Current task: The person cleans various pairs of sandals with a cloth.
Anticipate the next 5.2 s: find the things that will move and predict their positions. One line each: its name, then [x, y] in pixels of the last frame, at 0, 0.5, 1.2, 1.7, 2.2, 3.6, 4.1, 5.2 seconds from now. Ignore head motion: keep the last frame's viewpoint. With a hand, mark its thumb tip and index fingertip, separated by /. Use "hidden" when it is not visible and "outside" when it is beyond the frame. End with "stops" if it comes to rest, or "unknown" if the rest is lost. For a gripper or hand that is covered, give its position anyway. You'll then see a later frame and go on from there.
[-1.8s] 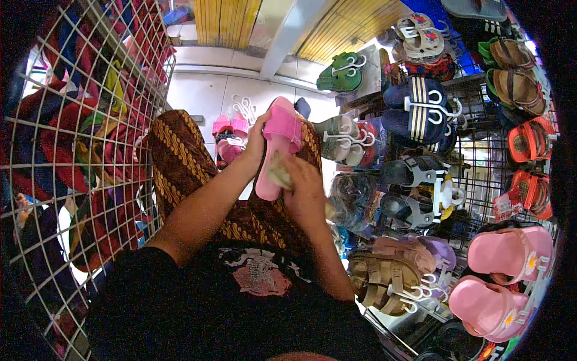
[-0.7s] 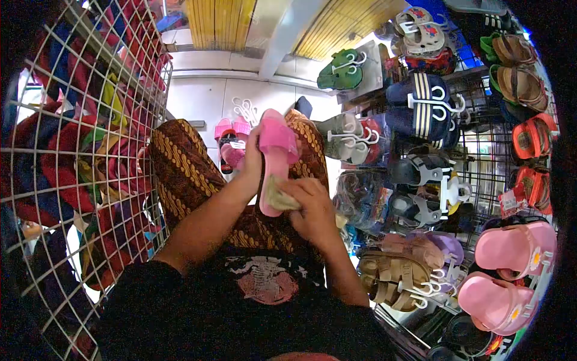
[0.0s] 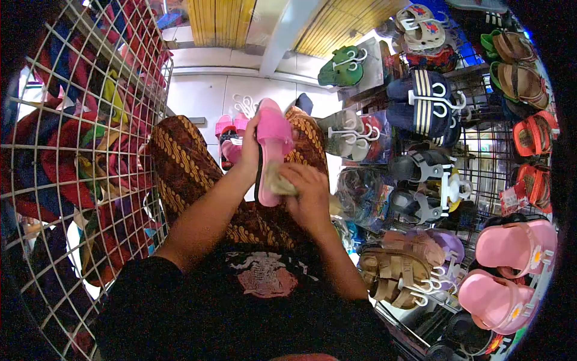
pink slide sandal: [272, 152] [277, 156] [273, 151] [240, 130] [277, 150] [264, 132] [286, 149] [288, 184]
beige folded cloth: [281, 181] [278, 181] [323, 178] [316, 176] [277, 186] [274, 150] [292, 113] [358, 113]
left hand: [258, 115]/[288, 123] [267, 120]/[290, 128] [259, 109]/[290, 118] [217, 92]/[245, 92] [254, 115]/[295, 119] [242, 104]/[277, 107] [273, 129]/[305, 138] [301, 169]/[301, 162]
right hand: [291, 192]/[282, 170] [288, 191]/[279, 169] [317, 194]/[318, 165] [310, 202]/[321, 180] [302, 215]/[296, 184] [266, 197]/[286, 167] [279, 172]/[288, 163] [394, 90]/[403, 95]

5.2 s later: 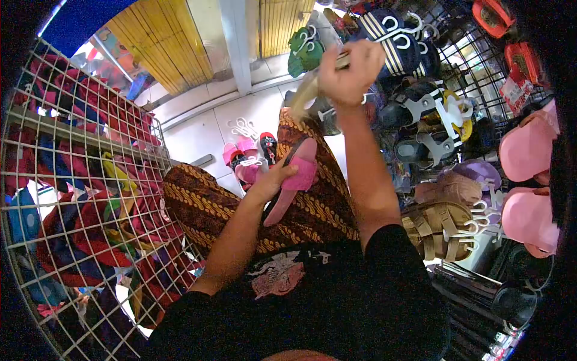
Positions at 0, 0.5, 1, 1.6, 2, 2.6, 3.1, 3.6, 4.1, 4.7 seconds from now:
pink slide sandal: [293, 181] [257, 155] [245, 155] [260, 159] [262, 159] [263, 162] [268, 163] [261, 162] [281, 169] [274, 155]
beige folded cloth: [311, 88] [274, 157] [277, 187] [275, 198] [282, 177] [283, 179] [276, 207] [274, 199] [302, 191] [300, 183]
left hand: [296, 163]/[298, 157] [235, 127]/[265, 120] [207, 135]/[239, 119] [225, 132]/[258, 123] [230, 131]/[266, 124] [235, 133]/[273, 127] [236, 133]/[274, 129] [226, 135]/[264, 126] [266, 134]/[286, 138] [250, 127]/[278, 124]
right hand: [332, 48]/[342, 47] [256, 143]/[273, 108] [275, 207]/[274, 161] [301, 208]/[273, 191] [295, 205]/[276, 183] [297, 199]/[279, 180] [292, 218]/[272, 212] [291, 212]/[274, 197] [316, 211]/[306, 187] [315, 202]/[308, 181]

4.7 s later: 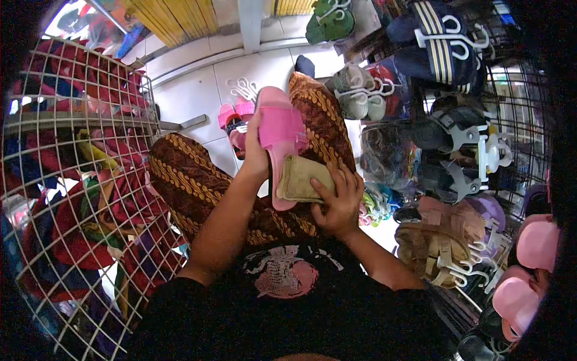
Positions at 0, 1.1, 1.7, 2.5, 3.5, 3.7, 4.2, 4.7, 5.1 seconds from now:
pink slide sandal: [281, 147] [282, 155] [269, 148] [266, 158] [269, 171] [247, 158] [271, 154] [293, 157] [286, 146]
left hand: [254, 109]/[290, 108] [250, 129]/[279, 114] [235, 127]/[274, 110] [218, 163]/[246, 116] [207, 187]/[242, 122] [202, 170]/[233, 116] [228, 141]/[261, 119] [288, 143]/[294, 140] [278, 142]/[282, 141]
right hand: [318, 203]/[315, 180] [322, 203]/[316, 179] [322, 204]/[316, 180] [316, 203]/[317, 178] [317, 198]/[319, 174] [314, 199]/[314, 176] [316, 204]/[314, 182] [316, 198]/[315, 174] [380, 245]/[388, 236]

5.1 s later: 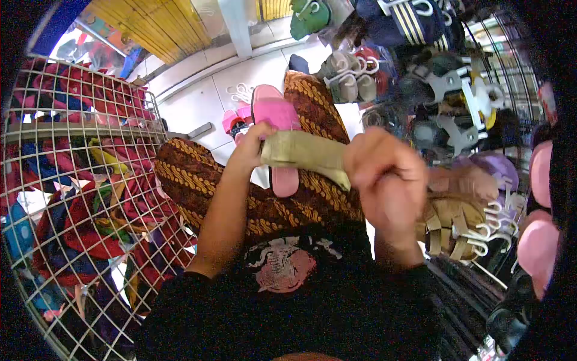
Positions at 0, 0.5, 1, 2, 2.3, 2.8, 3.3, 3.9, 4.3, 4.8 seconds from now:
pink slide sandal: [278, 131] [281, 137] [279, 136] [264, 134] [263, 135] [270, 131] [210, 110] [198, 100] [201, 92] [205, 91]
beige folded cloth: [306, 154] [314, 155] [313, 155] [284, 156] [286, 157] [283, 151] [254, 93] [229, 94] [230, 99] [235, 97]
left hand: [269, 128]/[273, 127] [275, 126]/[282, 126] [273, 124]/[279, 124] [230, 105]/[264, 96] [228, 103]/[266, 95] [233, 106]/[267, 98] [166, 92]/[198, 76] [167, 99]/[187, 84] [177, 89]/[197, 76] [178, 88]/[200, 74]
right hand: [352, 184]/[358, 174] outside/[375, 360] outside [286, 175]/[287, 142] [288, 176]/[287, 141] [289, 168]/[286, 133] [273, 112]/[255, 74] [218, 76]/[215, 83] [223, 96]/[220, 86] [226, 90]/[226, 82]

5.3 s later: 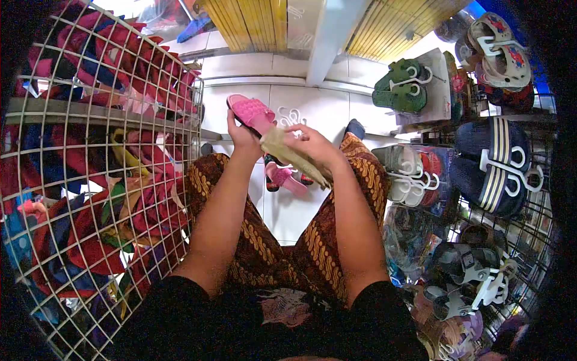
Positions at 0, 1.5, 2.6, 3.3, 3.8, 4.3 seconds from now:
pink slide sandal: [259, 125] [268, 122] [269, 122] [255, 126] [295, 196] [328, 249]
beige folded cloth: [290, 154] [288, 141] [287, 140] [281, 164] [364, 229] [376, 239]
left hand: [228, 109]/[254, 101] [250, 107]/[268, 101] [251, 108]/[265, 107] [229, 106]/[252, 101] [294, 154]/[324, 166] [342, 211]/[363, 221]
right hand: [286, 142]/[287, 133] [281, 139]/[288, 118] [281, 139]/[290, 120] [281, 183]/[291, 161] [369, 242]/[381, 219] [384, 255]/[407, 240]

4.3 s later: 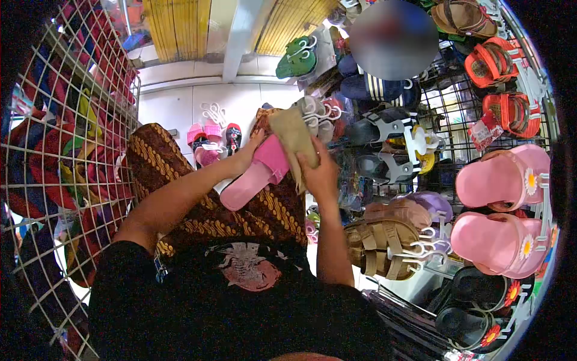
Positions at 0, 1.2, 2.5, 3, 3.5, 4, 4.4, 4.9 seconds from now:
pink slide sandal: [259, 171] [261, 146] [215, 102] [201, 97] [202, 118] [196, 94] [188, 100] [211, 95]
beige folded cloth: [294, 142] [253, 165] [271, 115] [257, 93] [255, 97] [246, 98] [235, 93] hidden
left hand: [259, 128]/[281, 142] [256, 158]/[263, 145] [201, 77]/[220, 78] [190, 78]/[202, 79] [196, 119]/[195, 106] [196, 81]/[192, 82] [193, 91]/[189, 93] [196, 80]/[205, 88]
right hand: [305, 152]/[321, 138] [270, 196]/[261, 159] [274, 121]/[268, 111] [267, 90]/[247, 92] [260, 94]/[247, 96] [241, 98]/[242, 101] [225, 90]/[250, 83] [213, 80]/[216, 84]

